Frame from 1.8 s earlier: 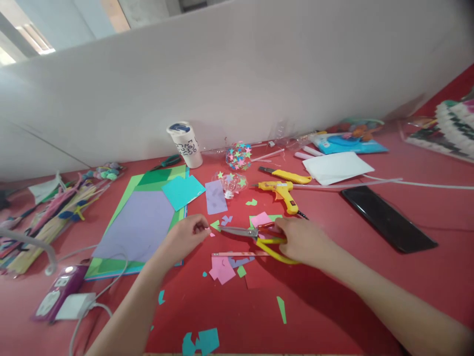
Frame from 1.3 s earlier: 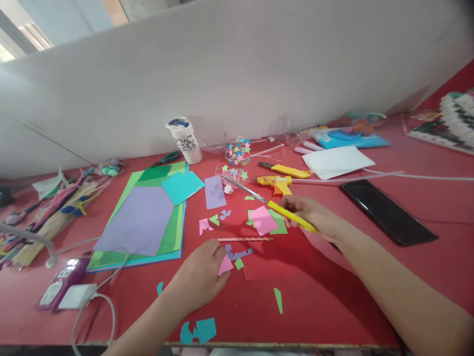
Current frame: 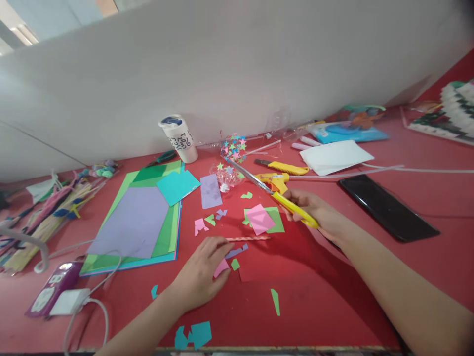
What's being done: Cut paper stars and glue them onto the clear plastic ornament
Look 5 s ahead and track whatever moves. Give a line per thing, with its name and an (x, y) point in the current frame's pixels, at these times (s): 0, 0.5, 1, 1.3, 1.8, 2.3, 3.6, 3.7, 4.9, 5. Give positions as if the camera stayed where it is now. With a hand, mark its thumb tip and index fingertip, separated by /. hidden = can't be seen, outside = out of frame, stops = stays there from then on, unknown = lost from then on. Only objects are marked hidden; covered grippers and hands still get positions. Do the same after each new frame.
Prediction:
yellow-handled scissors: (273, 195) (242, 243) (273, 207) (267, 211) (271, 207) (266, 209) (262, 208) (260, 209) (242, 244) (242, 244)
purple paper rectangle: (211, 191) (211, 191) (211, 191) (211, 191) (211, 191) (213, 195) (213, 206) (212, 205) (241, 200) (236, 202)
pink striped pencil: (244, 238) (244, 224) (244, 209) (240, 234) stops
pink paper scraps: (221, 267) (217, 275) (188, 292) stops
jagged purple paper scrap: (236, 251) (236, 251) (236, 251) (226, 262) (184, 278) stops
small notched pink paper scrap: (201, 225) (201, 225) (196, 233) (193, 238) (194, 250) (194, 243) stops
left hand: (226, 268)/(235, 248) (215, 261)/(224, 261) (220, 224)/(230, 217) (209, 251)/(215, 261) (215, 233)/(215, 239) (218, 210)/(211, 209) (212, 228)/(225, 216) (203, 217)/(209, 212) (228, 206)/(226, 200) (225, 207)/(223, 202)
right hand: (291, 217)/(285, 209) (263, 245)/(254, 242) (271, 219)/(274, 217) (268, 224)/(271, 220) (269, 218)/(274, 217) (280, 223)/(277, 218) (269, 218)/(270, 211) (268, 220)/(268, 213) (285, 200)/(288, 204) (290, 195)/(294, 196)

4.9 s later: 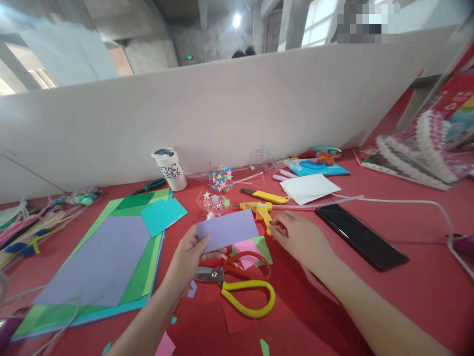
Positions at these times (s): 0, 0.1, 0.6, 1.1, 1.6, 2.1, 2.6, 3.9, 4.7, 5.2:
yellow-handled scissors: (226, 280) (226, 280) (223, 281) (251, 260) (254, 266) (249, 273) (247, 272) (241, 277) (243, 274) (249, 257)
purple paper rectangle: (227, 229) (223, 231) (209, 221) (188, 213) (161, 210) (178, 215) (181, 207) (202, 208) (224, 215) (217, 247)
small purple paper cutout: hidden hidden hidden hidden hidden hidden hidden hidden (198, 238) (198, 249)
left hand: (212, 235)/(211, 228) (210, 236)/(208, 231) (200, 235)/(200, 227) (179, 226)/(175, 228) (178, 227)/(176, 225) (197, 235)/(197, 236) (196, 236)/(194, 241) (186, 229)/(189, 235) (203, 239)/(207, 244) (201, 256)/(202, 258)
right hand: (269, 228)/(272, 233) (273, 224)/(278, 225) (252, 288)/(239, 279) (258, 263)/(260, 263) (249, 269)/(255, 263) (242, 281)/(261, 287) (237, 280)/(263, 284) (236, 290)/(260, 297) (234, 277)/(257, 295) (243, 257)/(258, 279)

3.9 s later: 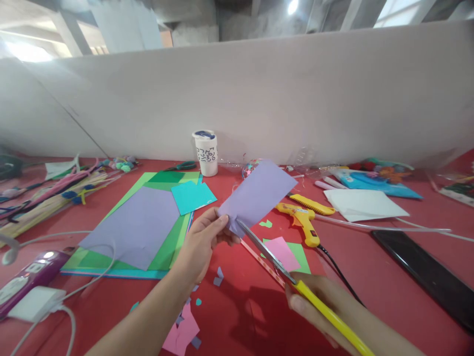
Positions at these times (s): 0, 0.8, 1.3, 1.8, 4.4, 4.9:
yellow-handled scissors: (295, 284) (295, 281) (306, 264) hidden (298, 277) (297, 277)
purple paper rectangle: (258, 196) (283, 209) (257, 242) (262, 233) stops
small purple paper cutout: hidden (240, 227) (230, 238) (261, 258) (245, 226) (245, 227)
left hand: (230, 215)/(231, 222) (245, 229)/(249, 235) (232, 245)/(234, 248) (264, 259)/(260, 265) (247, 231)/(245, 237) (248, 231)/(245, 237)
right hand: (279, 295)/(304, 311) (277, 280)/(296, 307) (289, 262)/(300, 290) unknown

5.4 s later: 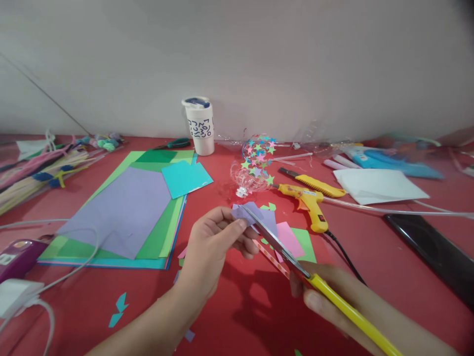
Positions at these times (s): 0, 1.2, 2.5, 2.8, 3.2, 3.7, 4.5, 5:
left hand: (248, 219)/(245, 227) (248, 220)/(243, 227) (247, 219)/(241, 227) (246, 216)/(241, 223) (243, 218)/(243, 225) (243, 218)/(243, 227) (250, 223)/(250, 235) (252, 227)/(250, 238)

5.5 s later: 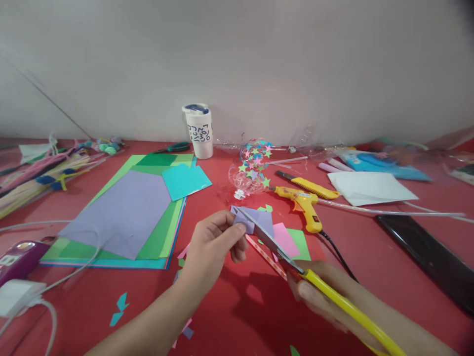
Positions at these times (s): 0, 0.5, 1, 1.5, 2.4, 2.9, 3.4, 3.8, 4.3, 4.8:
small purple paper cutout: (244, 221) (244, 220) (244, 219) (244, 218) (234, 211) (233, 211) (239, 216) stops
left hand: (246, 225)/(244, 236) (248, 226)/(244, 241) (249, 225)/(243, 241) (247, 223)/(244, 240) (237, 212)/(234, 214) (232, 210)/(234, 219) (237, 215)/(238, 224) (238, 217)/(238, 227) (242, 215)/(243, 226) (240, 216)/(239, 226)
right hand: (292, 276)/(314, 297) (296, 281)/(302, 304) (287, 277)/(307, 303) (284, 275)/(308, 297) (280, 273)/(303, 290) (282, 284)/(299, 298) (293, 290)/(309, 305) (296, 290)/(313, 309) (291, 280)/(310, 295) (287, 284)/(310, 306)

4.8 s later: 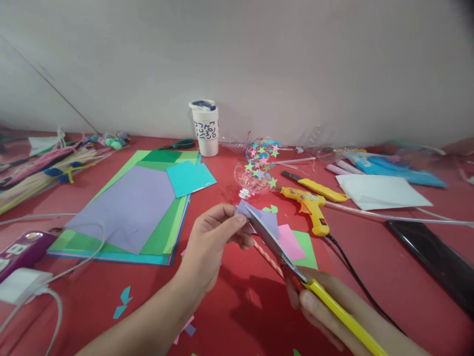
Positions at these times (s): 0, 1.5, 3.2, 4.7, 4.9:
left hand: (247, 216)/(245, 226) (241, 211)/(240, 217) (248, 218)/(244, 226) stops
right hand: (295, 288)/(317, 311) (293, 287)/(316, 310) (306, 287)/(318, 305) unknown

